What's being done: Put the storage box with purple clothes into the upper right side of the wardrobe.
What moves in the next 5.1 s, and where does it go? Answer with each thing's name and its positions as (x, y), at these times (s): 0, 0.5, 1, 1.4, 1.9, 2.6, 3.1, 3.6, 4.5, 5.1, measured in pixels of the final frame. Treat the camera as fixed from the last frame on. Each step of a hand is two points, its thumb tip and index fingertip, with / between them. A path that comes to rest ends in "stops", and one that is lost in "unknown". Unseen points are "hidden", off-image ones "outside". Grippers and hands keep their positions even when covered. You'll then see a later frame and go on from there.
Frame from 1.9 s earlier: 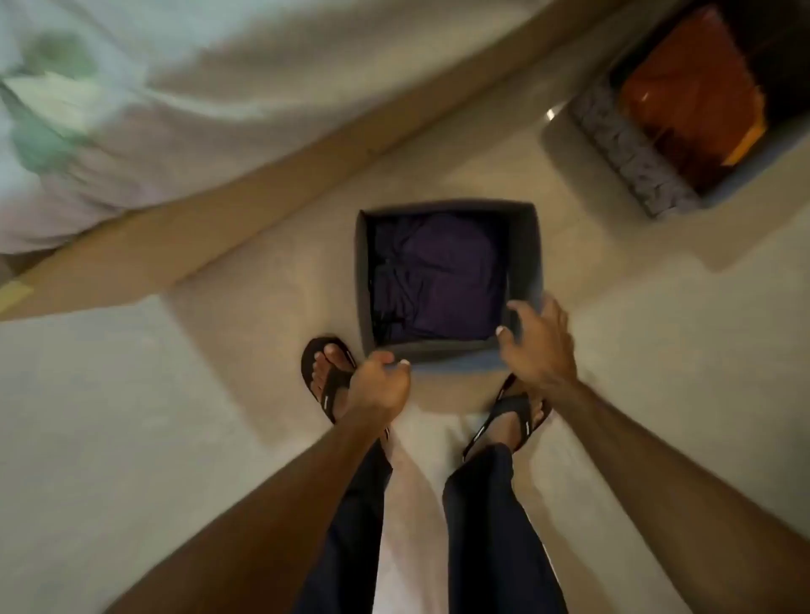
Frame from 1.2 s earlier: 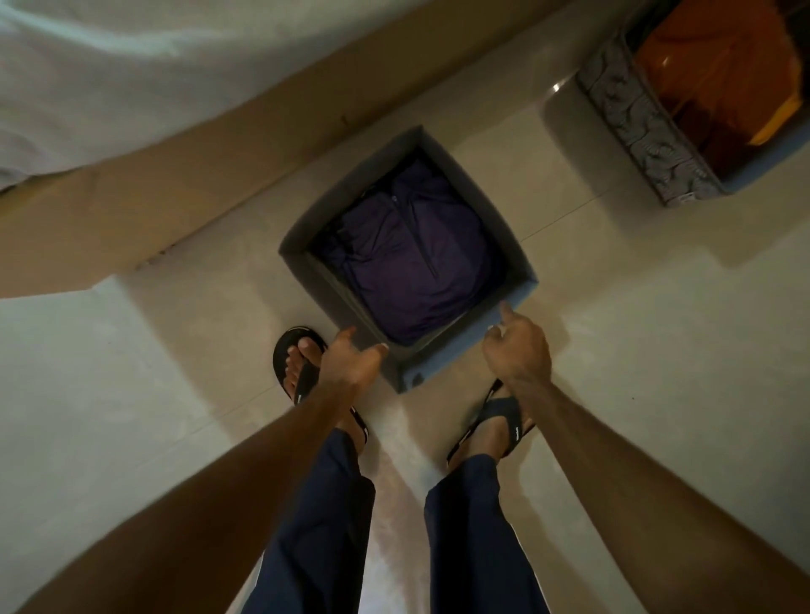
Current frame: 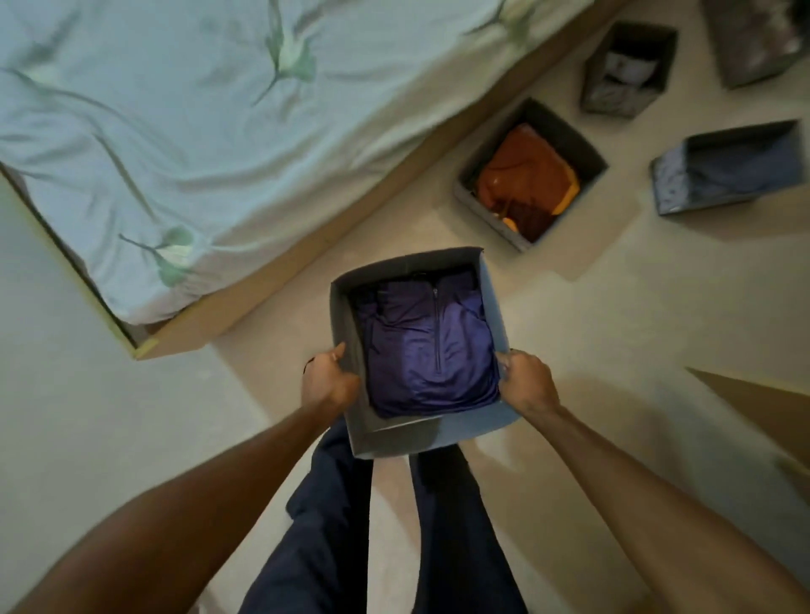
storage box with purple clothes: (421, 351) (717, 328) outside outside hidden hidden hidden hidden hidden hidden
left hand: (352, 385)/(345, 344) (484, 321)/(495, 223) (801, 12)/outside outside outside unknown
right hand: (510, 377)/(498, 372) (796, 429)/(779, 361) outside outside outside unknown

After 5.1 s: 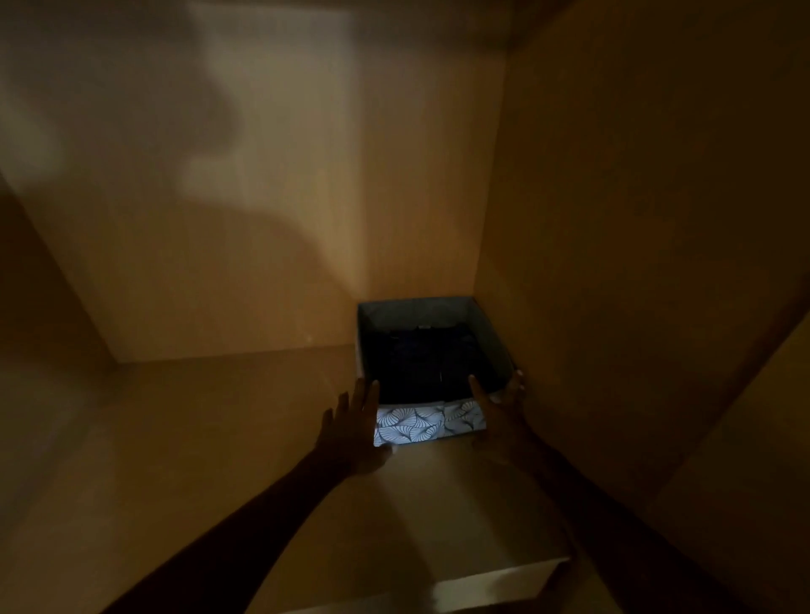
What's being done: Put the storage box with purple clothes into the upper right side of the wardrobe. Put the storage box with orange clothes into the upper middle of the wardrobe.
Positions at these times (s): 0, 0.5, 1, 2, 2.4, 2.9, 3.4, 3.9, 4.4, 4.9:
storage box with purple clothes: (433, 370) (432, 368) (429, 373) (372, 440) stops
left hand: (399, 444)/(376, 379) (390, 440)/(371, 377) (387, 451)/(367, 386) outside unknown
right hand: (471, 439)/(479, 374) (472, 445)/(474, 376) (469, 444)/(474, 379) outside unknown

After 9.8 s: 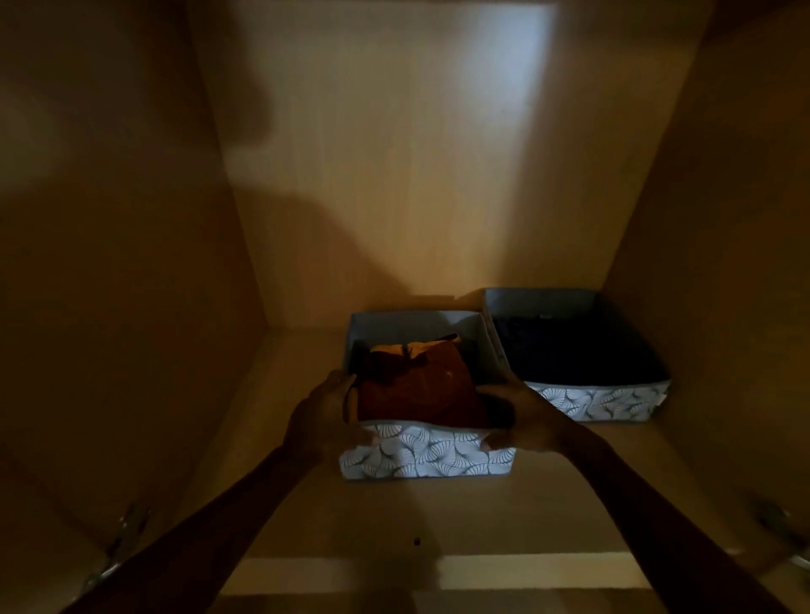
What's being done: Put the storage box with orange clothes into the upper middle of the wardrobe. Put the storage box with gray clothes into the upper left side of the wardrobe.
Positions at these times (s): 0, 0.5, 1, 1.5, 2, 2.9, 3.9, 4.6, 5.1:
storage box with orange clothes: (427, 394) (422, 375) (421, 367) (418, 358) (423, 355) (426, 361) stops
left hand: (380, 433)/(354, 371) (348, 445)/(363, 394) (362, 448)/(367, 390) (377, 453)/(369, 381) (371, 430)/(365, 378) outside unknown
right hand: (484, 451)/(475, 391) (494, 428)/(477, 399) (478, 435)/(471, 364) (468, 418)/(467, 349) (451, 429)/(464, 363) outside/(356, 598) unknown

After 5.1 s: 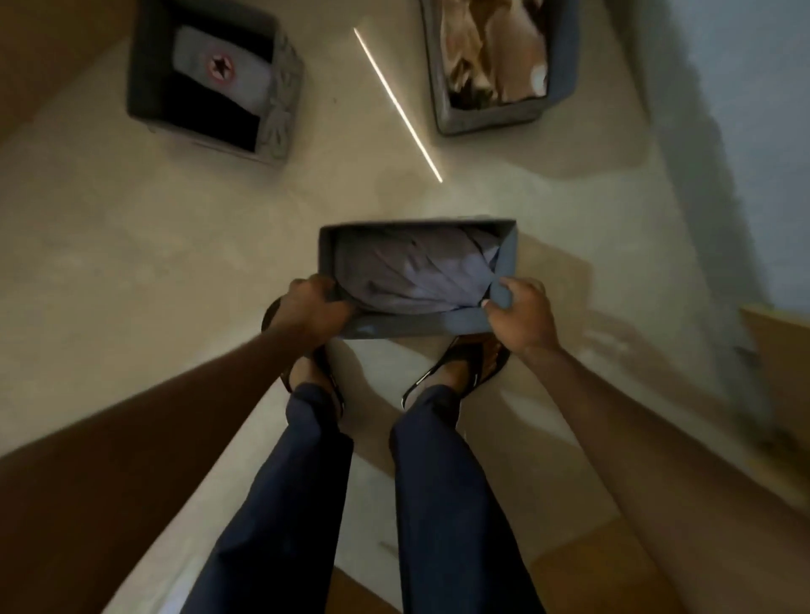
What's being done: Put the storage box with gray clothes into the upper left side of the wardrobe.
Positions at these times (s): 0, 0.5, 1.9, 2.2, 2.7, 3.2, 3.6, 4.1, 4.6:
right hand: (484, 300)/(500, 280) (523, 307)/(514, 299) unknown

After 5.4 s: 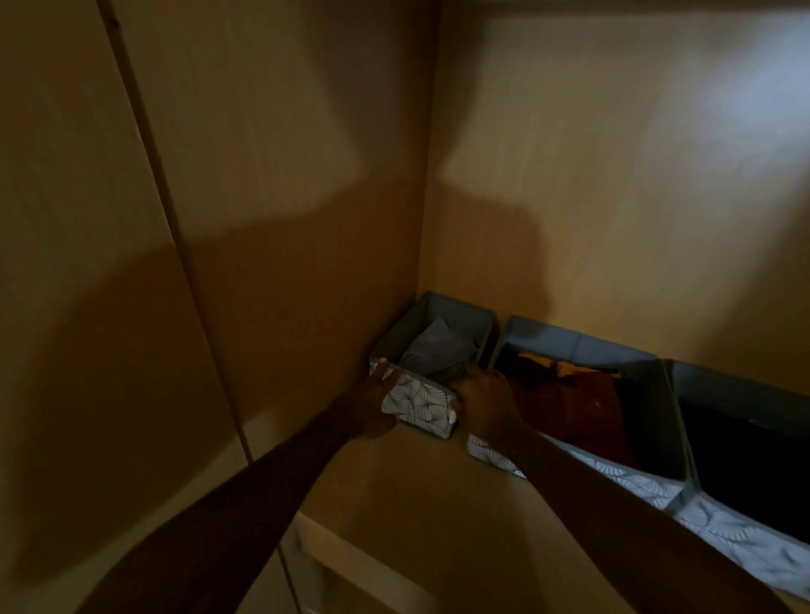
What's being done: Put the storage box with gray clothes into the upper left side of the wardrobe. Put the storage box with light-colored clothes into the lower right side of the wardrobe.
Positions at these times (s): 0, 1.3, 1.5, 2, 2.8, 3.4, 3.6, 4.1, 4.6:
left hand: (397, 418)/(397, 367) outside unknown
right hand: (452, 400)/(450, 388) outside outside unknown

